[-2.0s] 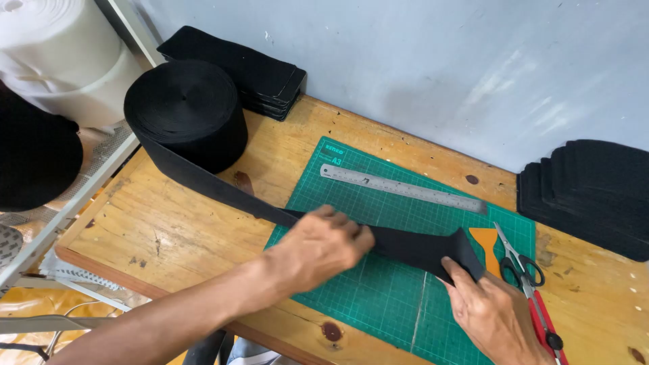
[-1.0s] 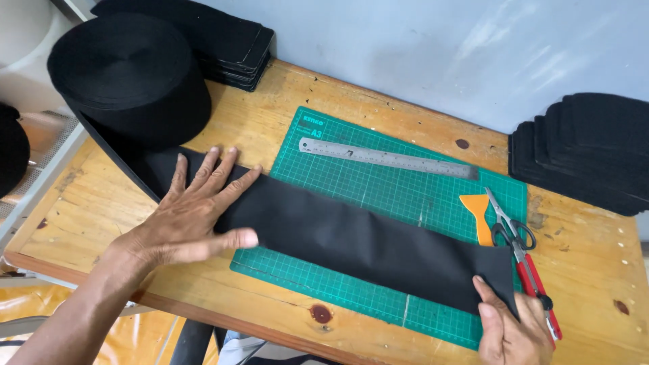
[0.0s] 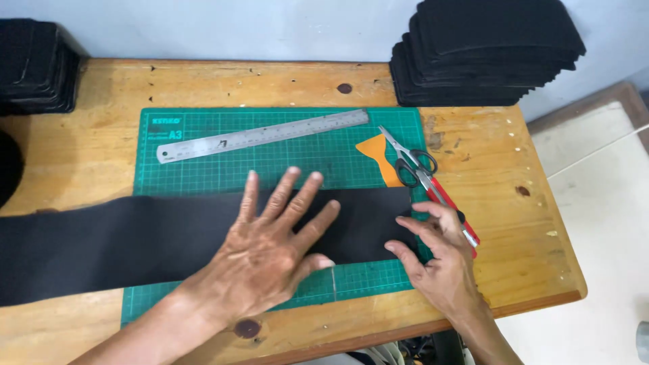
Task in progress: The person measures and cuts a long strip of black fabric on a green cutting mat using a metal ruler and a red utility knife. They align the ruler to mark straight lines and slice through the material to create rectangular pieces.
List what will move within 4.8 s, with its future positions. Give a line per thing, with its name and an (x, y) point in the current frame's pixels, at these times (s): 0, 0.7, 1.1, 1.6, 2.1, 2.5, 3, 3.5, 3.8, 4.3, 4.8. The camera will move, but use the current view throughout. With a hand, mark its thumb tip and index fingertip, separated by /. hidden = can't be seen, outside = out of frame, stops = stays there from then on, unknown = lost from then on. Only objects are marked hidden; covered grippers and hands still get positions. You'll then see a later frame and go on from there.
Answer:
black fabric strip: (203, 236) (226, 232) (235, 232) (251, 228) (257, 225) (256, 225) (256, 220) (269, 218) (272, 218) (270, 217) (264, 218)
red utility knife: (447, 208) (456, 167) (458, 187) stops
black-handled scissors: (409, 158) (427, 136) stops
orange plastic scraper: (379, 157) (401, 137) (402, 145) stops
left hand: (330, 262)/(336, 204) (342, 264)/(357, 211) (366, 265)/(364, 210) (375, 255)/(389, 211) (382, 248)/(400, 205) (387, 256)/(405, 202) (390, 254)/(408, 200) (394, 244)/(409, 200) (401, 248)/(418, 194) stops
right hand: (389, 240)/(399, 219) (405, 191)/(403, 168) (404, 213)/(409, 189) (410, 221)/(406, 208) (416, 220)/(406, 205) (410, 234)/(405, 203) (413, 231)/(410, 201) (420, 232)/(409, 200) stops

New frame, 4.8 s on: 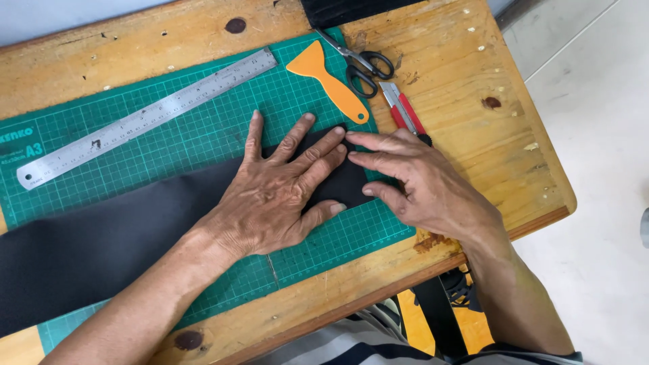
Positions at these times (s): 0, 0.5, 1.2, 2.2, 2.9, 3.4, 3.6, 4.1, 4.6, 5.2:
left hand: (342, 209)/(348, 145) (342, 206)/(347, 143) (342, 211)/(343, 140) (187, 260)/(198, 203) (331, 218)/(332, 165) (190, 243)/(182, 190) (150, 257)/(140, 206) (194, 237)/(168, 212) (327, 196)/(329, 165) (337, 204)/(345, 149)
right hand: (362, 192)/(346, 153) (364, 187)/(346, 152) (353, 204)/(344, 153) (358, 203)/(347, 159) (358, 201)/(346, 162) (361, 199)/(353, 159) (359, 200)/(353, 160) (354, 200)/(347, 159) (352, 200)/(345, 157) (366, 181)/(351, 136)

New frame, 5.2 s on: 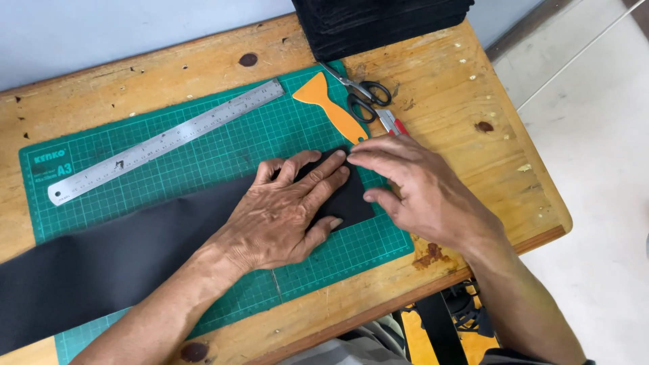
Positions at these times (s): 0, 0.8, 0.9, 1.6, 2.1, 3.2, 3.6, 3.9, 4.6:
black fabric strip: (162, 243) (166, 240) (166, 240) (164, 244) (163, 250) (169, 249) (172, 247) (168, 246) (145, 251)
metal ruler: (168, 140) (168, 140) (168, 140) (168, 140) (168, 140) (168, 140) (168, 140) (168, 140) (150, 146)
left hand: (337, 221)/(345, 169) (335, 226)/(335, 177) (335, 225)/(334, 180) (338, 227)/(340, 171) (237, 258)/(247, 204) (178, 275)/(177, 222) (178, 274)/(166, 224) (171, 274)/(163, 221) (159, 271)/(158, 223)
right hand: (365, 199)/(350, 157) (362, 210)/(341, 141) (365, 211)/(340, 153) (360, 218)/(345, 170) (366, 219)/(353, 174) (366, 216)/(349, 178) (365, 216)/(350, 177) (359, 219)/(350, 175) (233, 128)/(219, 100)

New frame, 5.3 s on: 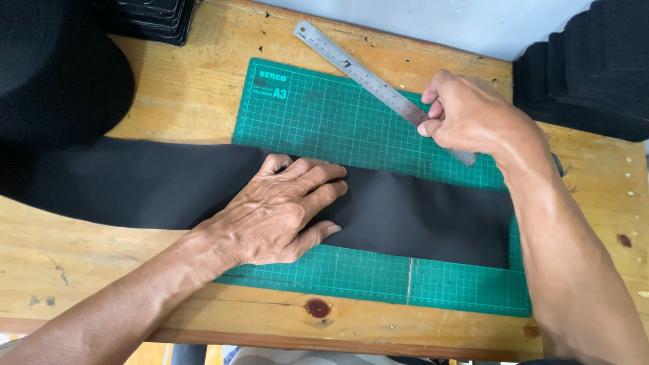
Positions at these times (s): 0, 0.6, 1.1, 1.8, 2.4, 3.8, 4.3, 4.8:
metal ruler: (383, 92) (389, 142) (355, 169) (344, 174) (333, 174) (339, 174) stops
left hand: (335, 227)/(343, 188) (328, 224)/(345, 188) (325, 223)/(344, 189) (340, 240)/(342, 191) (328, 235)/(334, 186) (333, 234)/(337, 187) (332, 235)/(338, 179) (328, 243)/(338, 179)
right hand: (425, 133)/(426, 107) (399, 163)/(396, 117) (357, 217)/(362, 183) (470, 247)/(485, 212) stops

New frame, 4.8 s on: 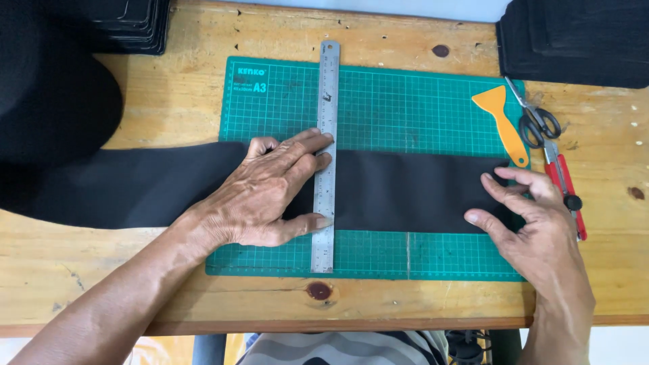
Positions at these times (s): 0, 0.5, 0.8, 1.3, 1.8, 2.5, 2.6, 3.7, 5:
left hand: (324, 223)/(327, 160) (322, 228)/(325, 162) (321, 228)/(325, 163) (321, 229)/(324, 164) (321, 229)/(325, 164) (323, 228)/(325, 165) (323, 228)/(325, 165) (324, 223)/(328, 168) (325, 238)/(328, 170)
right hand: (472, 216)/(485, 179) (472, 216)/(488, 178) (472, 216)/(488, 178) (471, 215)/(487, 178) (471, 216)/(488, 178) (472, 217)/(486, 179) (472, 217)/(485, 180) (473, 218)/(487, 179) (458, 214)/(485, 186)

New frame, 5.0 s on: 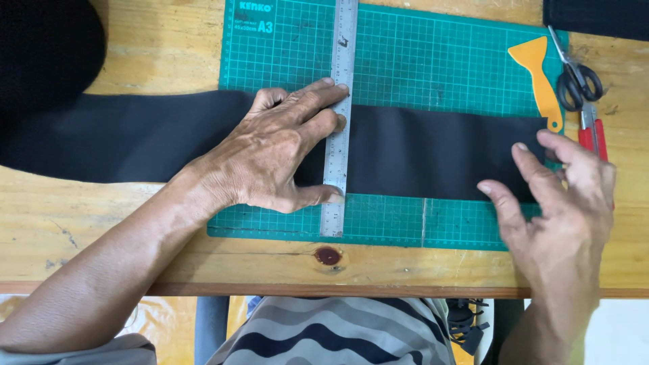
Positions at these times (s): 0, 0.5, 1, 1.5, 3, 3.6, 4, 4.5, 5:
metal ruler: (341, 96) (341, 101) (340, 107) stops
red utility knife: (593, 142) (593, 142) (593, 142) (593, 142) (591, 163) (591, 179) (642, 207) (438, 195) (384, 175)
left hand: (333, 202)/(339, 127) (334, 202)/(340, 128) (333, 181)/(339, 128) (330, 180)/(338, 128) (330, 196)/(338, 135) (331, 200)/(337, 136) (330, 196)/(338, 133) (335, 194)/(338, 132) (337, 196)/(341, 130)
right hand: (481, 180)/(514, 150) (329, 253)/(334, 226) (322, 241)/(338, 241) (318, 238)/(337, 237) (598, 152)/(615, 142) (581, 169)/(592, 165) outside/(612, 207) (425, 217)/(447, 128) (360, 185)/(377, 109)

